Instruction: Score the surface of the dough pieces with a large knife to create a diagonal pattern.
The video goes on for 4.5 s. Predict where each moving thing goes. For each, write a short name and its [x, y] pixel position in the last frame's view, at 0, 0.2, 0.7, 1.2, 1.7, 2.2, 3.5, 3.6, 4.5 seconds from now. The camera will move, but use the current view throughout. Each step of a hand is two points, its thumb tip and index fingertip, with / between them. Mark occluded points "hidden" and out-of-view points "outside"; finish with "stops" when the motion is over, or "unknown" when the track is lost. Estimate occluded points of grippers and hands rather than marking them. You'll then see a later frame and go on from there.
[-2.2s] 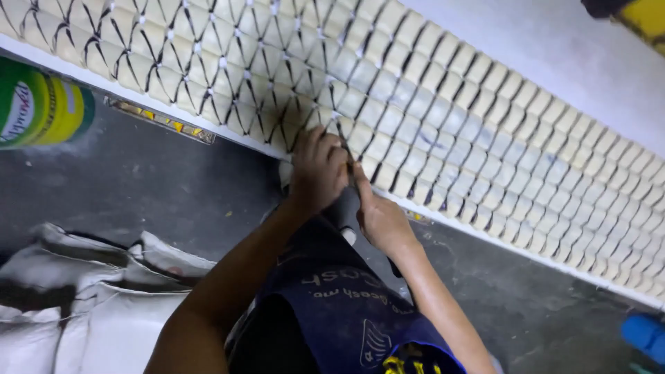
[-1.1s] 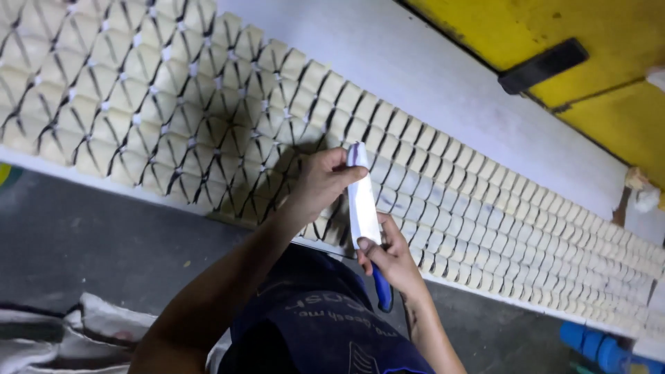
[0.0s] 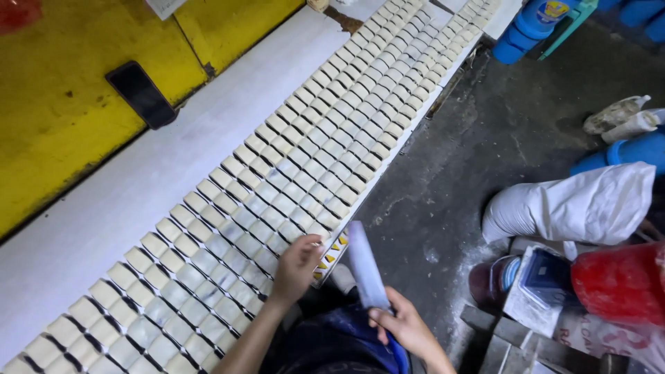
large knife with blue handle: [372, 289] [387, 290] [368, 228] [328, 236] [261, 294] [262, 294] outside outside [284, 335]
left hand: [321, 250]/[324, 240] [355, 252]/[355, 253] [334, 264]/[340, 270] [349, 308]/[355, 305] outside/[303, 353] [287, 334]/[303, 355] outside outside [237, 357]/[249, 362]
right hand: [371, 312]/[368, 299] [378, 303]/[379, 302] [372, 256]/[370, 221] [339, 255]/[331, 228] [285, 307]/[264, 286] [291, 306]/[265, 286] outside outside [309, 348]/[301, 309]

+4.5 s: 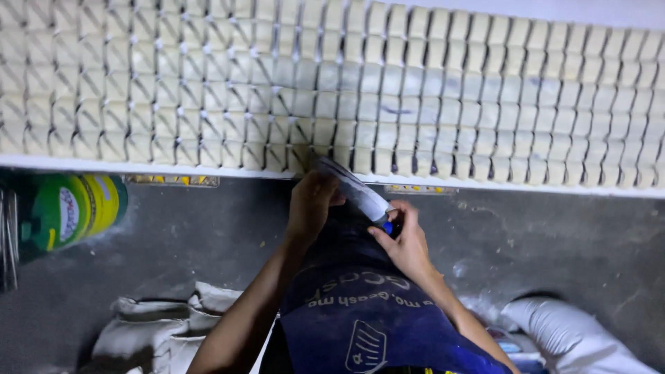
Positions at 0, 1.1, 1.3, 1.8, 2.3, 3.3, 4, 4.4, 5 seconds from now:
large knife with blue handle: [367, 202] [373, 207] [376, 211] [416, 263] [404, 216] [390, 209] [424, 264] [431, 268] [436, 267]
left hand: [337, 177]/[336, 189] [376, 178]/[373, 120] [401, 191]/[397, 145] [359, 229]/[359, 220] [365, 181]/[370, 178] [409, 182]/[442, 148] [370, 218]/[372, 179] [387, 220]/[395, 181] [380, 238]/[384, 239]
right hand: [373, 230]/[396, 203] [378, 214]/[369, 220] [382, 218]/[374, 223] [410, 279]/[413, 283] [406, 234]/[395, 238] [392, 216]/[383, 222] [423, 275]/[413, 287] [429, 279]/[417, 289] [430, 279]/[419, 287]

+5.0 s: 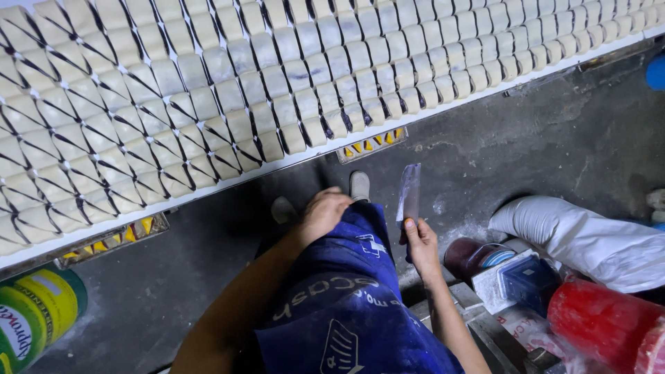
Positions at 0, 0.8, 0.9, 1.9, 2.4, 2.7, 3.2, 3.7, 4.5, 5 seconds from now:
large knife with blue handle: [409, 207] [377, 175] [375, 173] [314, 129] [129, 64] [100, 45] [105, 41] [116, 44] [136, 59] [159, 80]
left hand: [350, 204]/[354, 203] [245, 260]/[232, 275] [246, 258]/[229, 281] [287, 237]/[290, 238] [179, 184]/[175, 174] [129, 179]/[127, 163] [114, 114]/[110, 120] [64, 22]/[43, 10] [91, 17]/[75, 6] [146, 58]/[128, 47]
right hand: [409, 220]/[402, 232] [381, 190]/[378, 198] [380, 188]/[377, 195] [331, 152]/[321, 135] [159, 98]/[122, 44] [129, 78]/[89, 30] [138, 77]/[102, 31] [149, 76]/[112, 29] [160, 84]/[121, 37] [179, 107]/[154, 68]

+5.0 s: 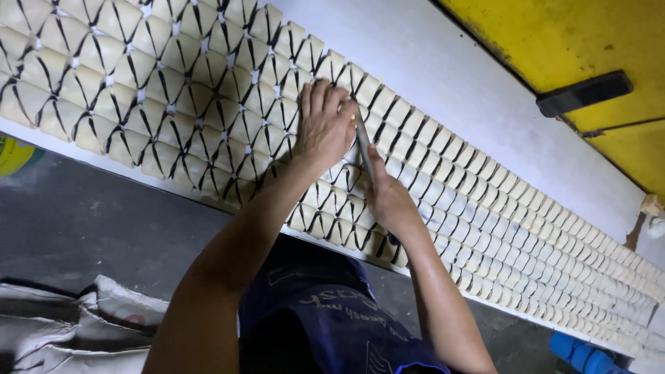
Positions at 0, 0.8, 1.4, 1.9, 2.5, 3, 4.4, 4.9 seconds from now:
large knife with blue handle: [367, 161] [377, 229] [376, 245] [416, 308] [414, 197] [386, 132] [379, 132] [375, 95]
left hand: [352, 122]/[352, 111] [361, 188]/[360, 176] [370, 229]/[369, 222] [369, 247]/[368, 238] [379, 221]/[369, 190] [354, 174]/[349, 140] [359, 88]/[358, 70] [363, 91]/[361, 76]
right hand: [366, 188]/[368, 150] [381, 259]/[381, 225] [378, 276]/[380, 241] [420, 339]/[425, 300] [415, 237]/[420, 200] [388, 173]/[391, 137] [384, 177]/[390, 141] [385, 145]/[383, 109]

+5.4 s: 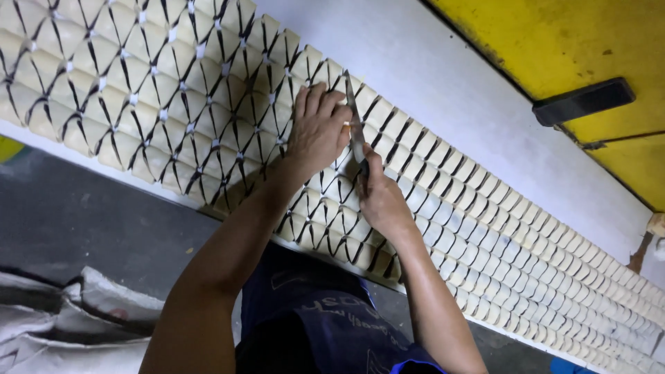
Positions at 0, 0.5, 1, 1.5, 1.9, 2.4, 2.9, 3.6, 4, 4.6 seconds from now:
large knife with blue handle: [357, 140] [361, 185] [368, 232] [372, 271] [376, 297] [401, 228] [373, 147] [372, 147] [372, 150] [375, 185]
left hand: [348, 126]/[345, 118] [349, 168]/[347, 159] [351, 201]/[353, 187] [355, 230]/[355, 221] [355, 253]/[357, 254] [372, 288]/[375, 260] [347, 151]/[347, 131] [361, 101]/[359, 86] [359, 105]/[357, 88] [361, 145]/[360, 134]
right hand: [362, 183]/[361, 154] [365, 231]/[367, 193] [376, 281]/[376, 242] [383, 326]/[383, 291] [387, 345]/[384, 307] [401, 270]/[407, 237] [370, 188]/[376, 152] [374, 196]/[383, 156] [382, 199]/[382, 154] [380, 224]/[381, 193]

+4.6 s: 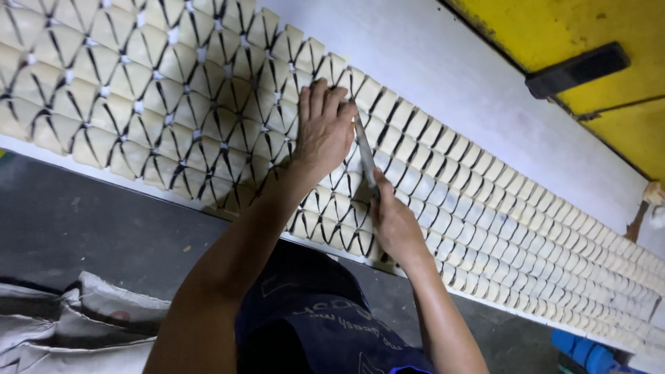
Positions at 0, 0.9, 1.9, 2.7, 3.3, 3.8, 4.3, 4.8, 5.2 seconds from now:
large knife with blue handle: [368, 166] [378, 227] [442, 293] [400, 160] [383, 130] [384, 135] [390, 179] [389, 208] [396, 242]
left hand: [352, 125]/[351, 113] [367, 203]/[367, 191] [374, 239]/[380, 219] [379, 219]/[375, 188] [360, 84]/[361, 70] [363, 86]/[360, 71] [370, 129]/[367, 118] [370, 168]/[372, 154] [375, 203]/[377, 189]
right hand: [375, 206]/[374, 174] [385, 266]/[383, 234] [446, 345]/[452, 309] [402, 199]/[404, 163] [389, 175]/[395, 141] [393, 177]/[393, 139] [399, 224]/[395, 192] [399, 247]/[395, 217] [406, 281]/[401, 254]

